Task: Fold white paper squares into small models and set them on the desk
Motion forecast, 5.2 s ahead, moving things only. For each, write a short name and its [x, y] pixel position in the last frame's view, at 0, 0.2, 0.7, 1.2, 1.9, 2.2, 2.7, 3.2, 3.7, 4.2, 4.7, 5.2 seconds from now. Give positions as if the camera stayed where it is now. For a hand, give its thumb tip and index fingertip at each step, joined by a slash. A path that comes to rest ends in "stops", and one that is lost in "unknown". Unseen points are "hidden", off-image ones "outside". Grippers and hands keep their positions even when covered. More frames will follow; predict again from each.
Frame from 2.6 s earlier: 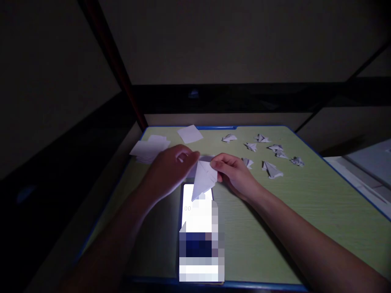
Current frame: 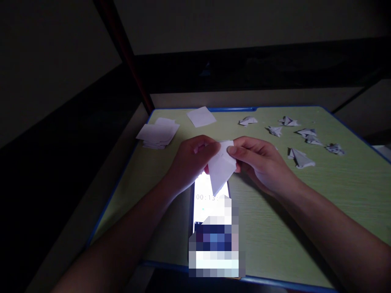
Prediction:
partly folded white paper: [222, 167] [224, 168] [227, 170] [224, 158] [217, 146] [220, 147] [226, 148] [223, 146] [227, 147] [226, 148] [229, 147] [230, 144]
left hand: [221, 147]/[217, 156] [223, 149]/[218, 157] [224, 153]/[218, 163] [221, 147]/[214, 157] [215, 145]/[206, 154] [217, 144]/[210, 149] [221, 151]/[213, 157] [217, 149]/[213, 159] [219, 150]/[216, 161] stops
right hand: [228, 150]/[228, 155] [228, 149]/[229, 156] [228, 151]/[231, 157] [221, 156]/[225, 164] [223, 152]/[225, 157] [222, 156]/[226, 164] [231, 145]/[237, 152] [225, 146]/[232, 149] [236, 145]/[241, 147] [241, 149]/[247, 133] [234, 159]/[244, 128] [239, 149]/[258, 119]

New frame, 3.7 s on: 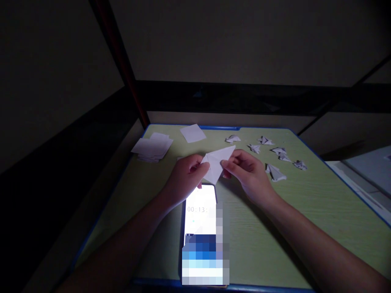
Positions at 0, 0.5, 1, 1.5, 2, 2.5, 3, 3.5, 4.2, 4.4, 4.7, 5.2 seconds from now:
left hand: [209, 165]/[206, 175] [210, 165]/[206, 176] [213, 168]/[208, 177] [212, 168]/[209, 175] [213, 172]/[209, 178] [213, 169]/[211, 176] [213, 166]/[209, 177] [211, 164]/[209, 164] [204, 166]/[213, 164] [199, 163]/[211, 162] [209, 167]/[208, 161] [208, 168]/[204, 166]
right hand: [223, 161]/[227, 163] [226, 165]/[231, 152] [221, 174]/[228, 148] [225, 165]/[239, 141] [231, 158]/[233, 149] [239, 158]/[240, 162] [228, 167]/[227, 155] [223, 165]/[225, 167] [228, 160]/[224, 157] [225, 167]/[225, 155] [222, 167]/[219, 155] [223, 170]/[220, 164]

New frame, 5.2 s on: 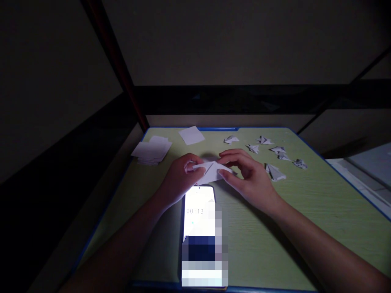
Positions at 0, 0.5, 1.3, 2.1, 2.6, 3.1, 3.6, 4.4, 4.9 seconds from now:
partly folded white paper: [211, 172] [211, 174] [213, 166] [214, 170] [214, 176] [220, 181] [216, 181] [223, 177] [222, 175]
left hand: [206, 171]/[202, 168] [209, 172]/[209, 166] [208, 168]/[203, 163] [205, 156]/[210, 170] [214, 173]/[212, 177] [220, 176]/[218, 184] [215, 173]/[212, 182] [216, 178]/[215, 186] [214, 174]/[213, 185]
right hand: [220, 172]/[217, 166] [222, 178]/[214, 164] [220, 167]/[224, 157] [226, 166]/[225, 163] [219, 168]/[220, 172] [225, 164]/[228, 179] [226, 162]/[225, 168] [238, 155]/[236, 159] [236, 157]/[237, 160]

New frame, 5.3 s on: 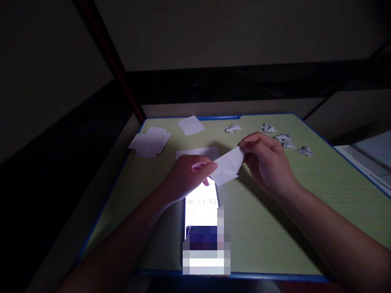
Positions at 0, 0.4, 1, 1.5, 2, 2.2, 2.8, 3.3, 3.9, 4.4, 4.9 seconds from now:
left hand: [216, 166]/[213, 180] [213, 163]/[212, 176] [218, 167]/[216, 181] [216, 164]/[214, 180] [217, 166]/[214, 179] [216, 167]/[216, 173] [217, 168]/[217, 173] [216, 168]/[216, 174] [212, 166]/[213, 172] stops
right hand: [241, 147]/[243, 148] [235, 143]/[236, 149] [237, 145]/[239, 148] [234, 145]/[234, 149] [226, 155]/[228, 155] [225, 156]/[227, 156] [222, 160]/[225, 160] [224, 162]/[229, 159] [228, 157]/[230, 159] [230, 155]/[233, 156] [233, 150]/[236, 153]

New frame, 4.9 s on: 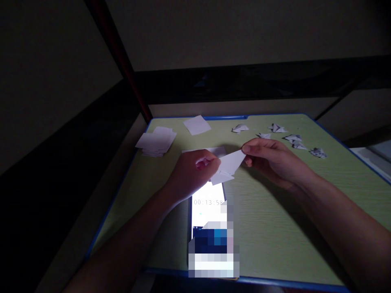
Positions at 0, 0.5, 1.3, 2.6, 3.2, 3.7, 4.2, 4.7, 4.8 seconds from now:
partly folded white paper: [227, 166] [227, 163] [226, 151] [220, 152] [223, 159] [223, 163] [222, 163] stops
left hand: [219, 164]/[218, 170] [215, 160]/[215, 168] [214, 154]/[214, 159] [210, 151]/[207, 160] [216, 157]/[219, 158] [221, 160]/[223, 161] [223, 158]/[220, 163] [216, 152]/[218, 153] [217, 152]/[218, 153]
right hand: [241, 151]/[244, 153] [244, 147]/[248, 152] [238, 154]/[240, 158] [230, 159]/[233, 156] [229, 160]/[231, 159] [231, 163]/[232, 164] [228, 168]/[225, 159] [230, 168]/[223, 160] [229, 168]/[222, 160]

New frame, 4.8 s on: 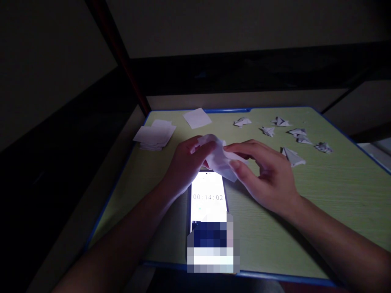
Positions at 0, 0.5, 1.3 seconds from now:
left hand: [217, 145]/[219, 146] [222, 140]/[221, 154] [223, 152]/[220, 158]
right hand: [230, 162]/[222, 154] [227, 162]/[229, 149] [233, 152]/[236, 155]

